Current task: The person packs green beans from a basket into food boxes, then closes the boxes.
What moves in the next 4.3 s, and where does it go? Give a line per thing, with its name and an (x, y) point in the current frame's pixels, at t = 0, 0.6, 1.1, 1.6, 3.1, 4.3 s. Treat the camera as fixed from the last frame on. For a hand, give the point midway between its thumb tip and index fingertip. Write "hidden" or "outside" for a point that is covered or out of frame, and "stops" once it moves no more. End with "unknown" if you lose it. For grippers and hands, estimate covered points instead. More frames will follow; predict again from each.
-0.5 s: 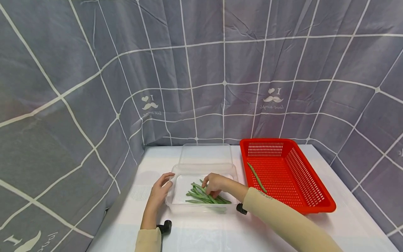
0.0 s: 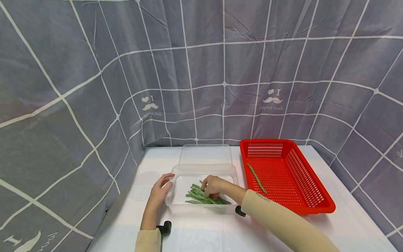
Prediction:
green bean: (256, 178) (256, 178) (256, 178) (256, 178) (257, 180) (250, 172)
right hand: (201, 196) (205, 185) (223, 163) (249, 160) (253, 177) (247, 169)

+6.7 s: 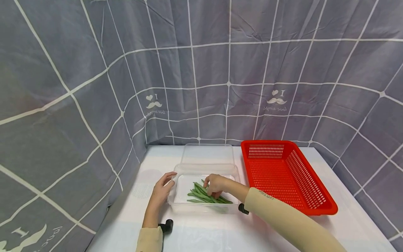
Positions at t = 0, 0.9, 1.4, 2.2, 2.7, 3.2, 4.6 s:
left hand: (172, 178) (173, 178) (169, 170) (169, 135) (175, 138) (177, 141) (183, 146)
right hand: (204, 193) (205, 191) (207, 175) (226, 144) (232, 143) unknown

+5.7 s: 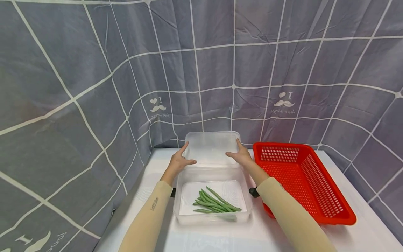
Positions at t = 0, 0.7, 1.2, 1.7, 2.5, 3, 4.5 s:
translucent plastic lid: (213, 148) (210, 141) (210, 151) (212, 173) (213, 188) stops
left hand: (190, 152) (184, 149) (180, 164) (180, 188) (184, 200) (184, 199) (193, 172)
right hand: (231, 146) (231, 145) (234, 155) (238, 176) (237, 189) (237, 191) (224, 169)

